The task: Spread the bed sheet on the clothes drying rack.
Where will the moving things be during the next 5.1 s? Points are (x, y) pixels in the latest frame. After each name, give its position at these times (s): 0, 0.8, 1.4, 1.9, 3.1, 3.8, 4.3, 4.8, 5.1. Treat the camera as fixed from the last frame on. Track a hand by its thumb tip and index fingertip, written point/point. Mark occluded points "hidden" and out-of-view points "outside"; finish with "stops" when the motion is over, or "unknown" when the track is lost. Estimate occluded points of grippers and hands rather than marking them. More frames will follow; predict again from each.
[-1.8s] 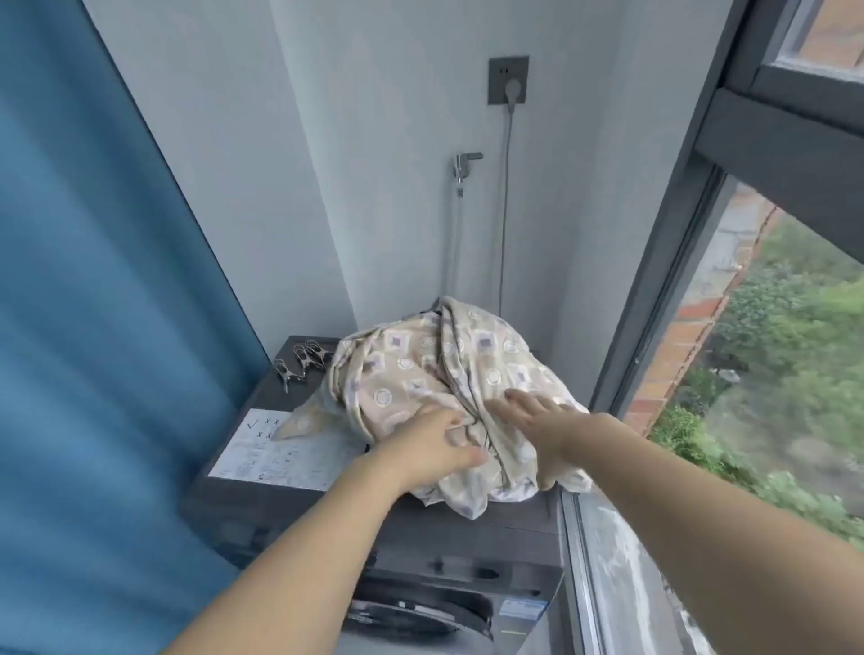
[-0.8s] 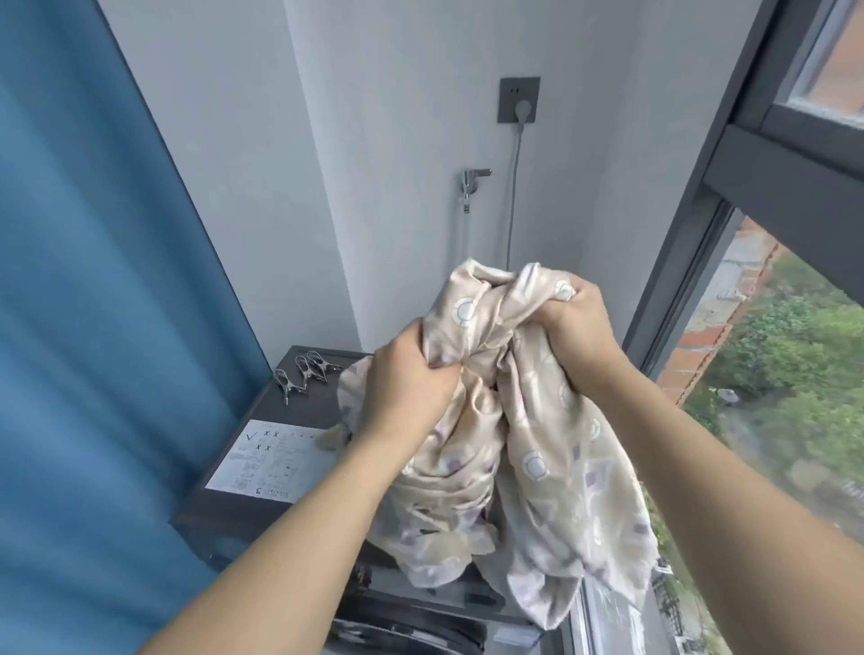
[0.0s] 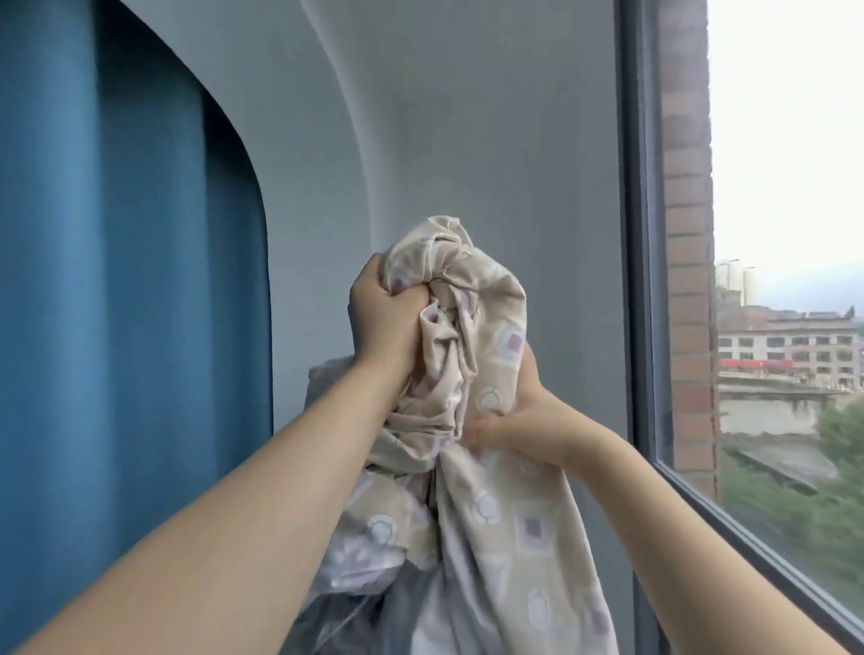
beige patterned bed sheet: (452, 452) (200, 272) (9, 317) outside hidden hidden hidden hidden hidden
left hand: (418, 293)/(416, 284) outside outside unknown
right hand: (453, 434)/(486, 334) (271, 101)/(266, 47) (74, 34)/outside outside unknown

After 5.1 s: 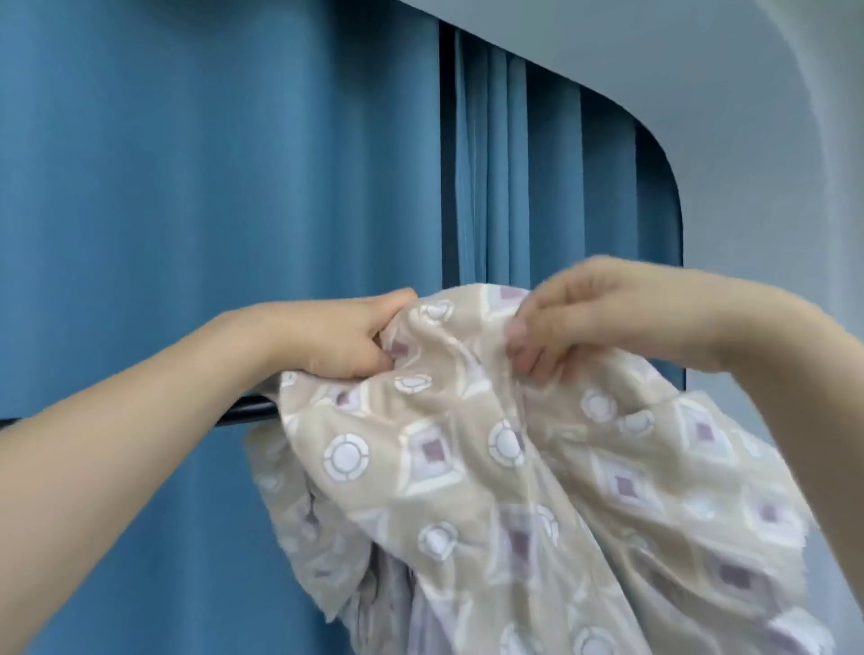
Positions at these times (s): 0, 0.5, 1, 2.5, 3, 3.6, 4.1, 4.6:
beige patterned bed sheet: (520, 473) (424, 571) (248, 638) outside outside outside outside outside
left hand: (400, 377)/(410, 342) (267, 463)/(257, 416) (158, 319)/(164, 325) outside unknown
right hand: (487, 345)/(513, 364) (427, 321)/(478, 363) (203, 213)/(202, 322) outside unknown

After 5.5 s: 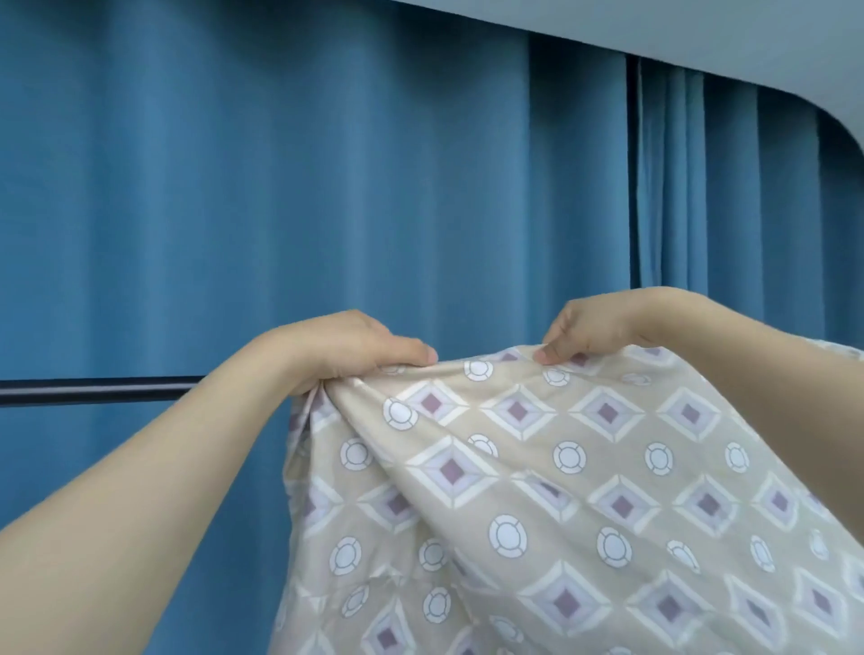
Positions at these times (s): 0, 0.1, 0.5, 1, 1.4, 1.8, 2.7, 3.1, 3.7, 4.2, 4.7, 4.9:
beige patterned bed sheet: (553, 500) (555, 498) (520, 490) (578, 491) (552, 455) (531, 454) (516, 493) (479, 450) (443, 476) (437, 485) (416, 477) (387, 477)
left hand: (437, 358)/(402, 380) (430, 378)/(400, 379) (351, 314)/(347, 317) (503, 337)/(458, 326) (437, 262)/(447, 294) (363, 257)/(381, 275) (478, 356)/(451, 356) (309, 249)/(300, 246) (332, 299)/(338, 296) (190, 280)/(179, 289) (132, 369)/(125, 385) (138, 364)/(127, 375)
right hand: (534, 364)/(559, 379) (525, 349)/(555, 367) (466, 337)/(478, 353) (568, 324)/(585, 329) (493, 184)/(504, 189) (563, 294)/(594, 310) (520, 342)/(538, 363) (527, 284)/(526, 299) (423, 336)/(438, 349) (425, 324)/(439, 339) (384, 321)/(342, 325) (285, 321)/(282, 357)

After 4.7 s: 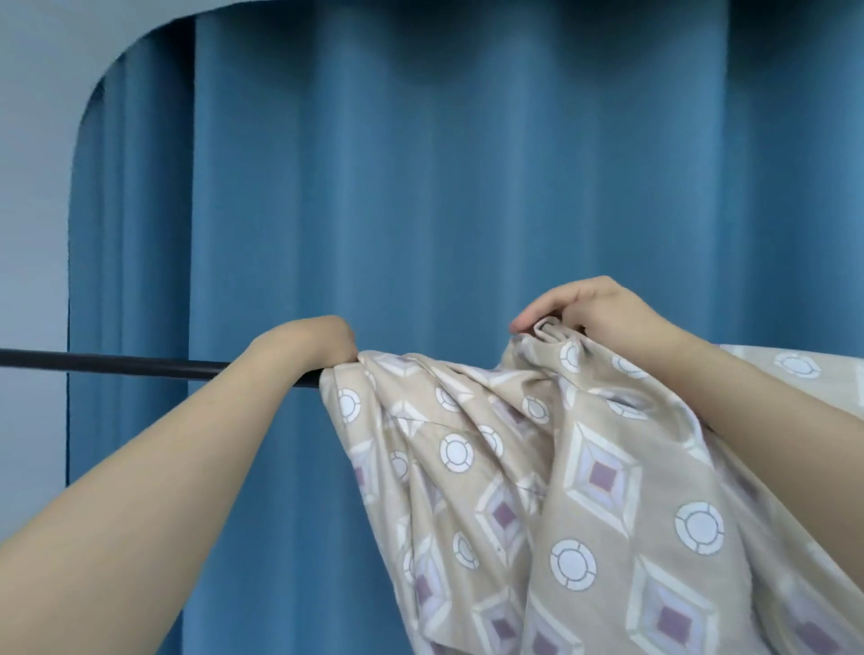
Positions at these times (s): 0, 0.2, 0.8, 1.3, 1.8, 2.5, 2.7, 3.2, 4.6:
beige patterned bed sheet: (594, 493) (564, 487) (500, 519) (437, 559) (375, 515) (274, 500) (286, 508) (224, 476) (485, 596)
left hand: (343, 359)/(338, 371) (347, 355)/(340, 363) (360, 345)/(360, 354) (356, 368)/(357, 361) (375, 367)/(387, 371) (275, 279)/(284, 244) (254, 277)/(272, 257) (210, 314)/(229, 290) (500, 552)/(545, 455)
right hand: (563, 327)/(521, 331) (470, 325)/(465, 359) (437, 324)/(460, 331) (347, 477)/(408, 474) (360, 265)/(350, 288) (280, 283)/(314, 265) (340, 398)/(352, 314) (283, 315)/(276, 337) (765, 632)/outside

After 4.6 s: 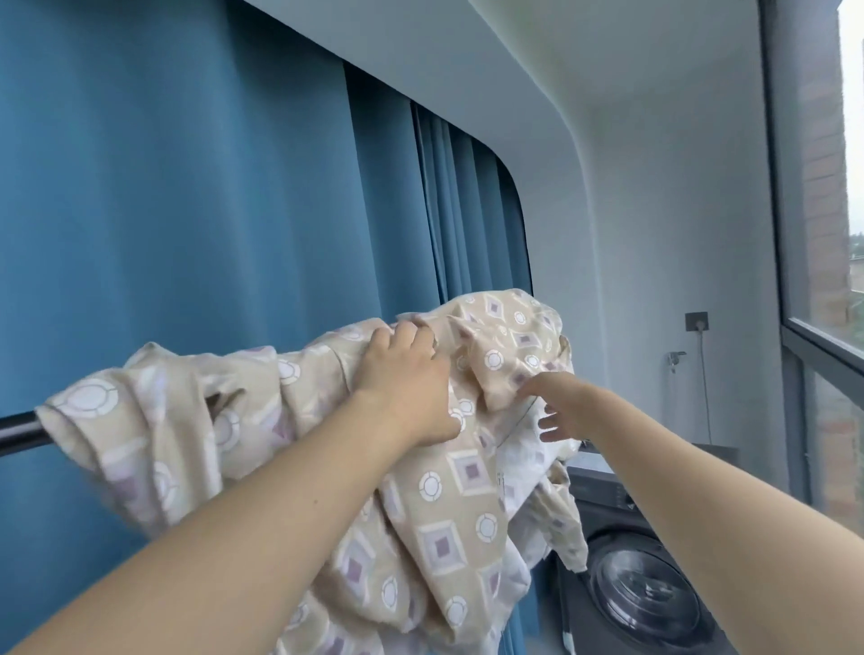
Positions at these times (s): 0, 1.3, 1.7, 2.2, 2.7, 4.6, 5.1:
beige patterned bed sheet: (412, 473) (376, 471) (402, 447) (469, 409) (500, 391) (464, 365) (477, 353)
left hand: (453, 411)/(439, 360) (315, 294)/(308, 316) (390, 253)/(410, 262) (482, 312)/(460, 273) (546, 308)/(536, 288) unknown
right hand: (516, 392)/(527, 390) (488, 224)/(482, 239) (528, 373)/(497, 341) (585, 365)/(557, 320) (565, 333)/(568, 340) (463, 275)/(480, 273) (500, 251)/(511, 262)

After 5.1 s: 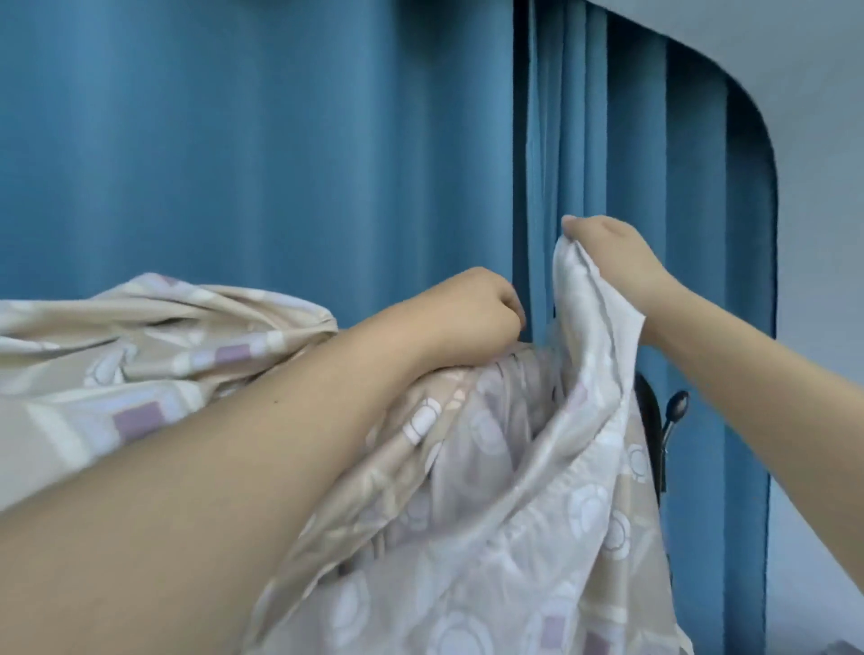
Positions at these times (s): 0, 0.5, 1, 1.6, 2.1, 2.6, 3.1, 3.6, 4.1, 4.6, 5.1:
beige patterned bed sheet: (419, 473) (402, 507) (312, 462) (159, 609) (181, 505) (204, 466) (304, 445) (227, 442) (108, 506) (47, 483) outside
left hand: (502, 312)/(527, 324) (461, 311)/(450, 323) (179, 112)/(218, 147) (173, 463)/(101, 462) (178, 103)/(147, 41) (191, 147)/(204, 162) (394, 233)/(367, 239) (272, 119)/(255, 148) (335, 639)/(325, 616) outside outside/(109, 594)
right hand: (564, 217)/(590, 246) (569, 351)/(591, 386) (491, 123)/(470, 183) (469, 81)/(508, 140) (408, 231)/(433, 240) (463, 60)/(445, 129) (511, 186)/(492, 193) (418, 185)/(378, 225) (364, 297)/(341, 309) (320, 276)/(325, 308) (308, 322)/(310, 328)

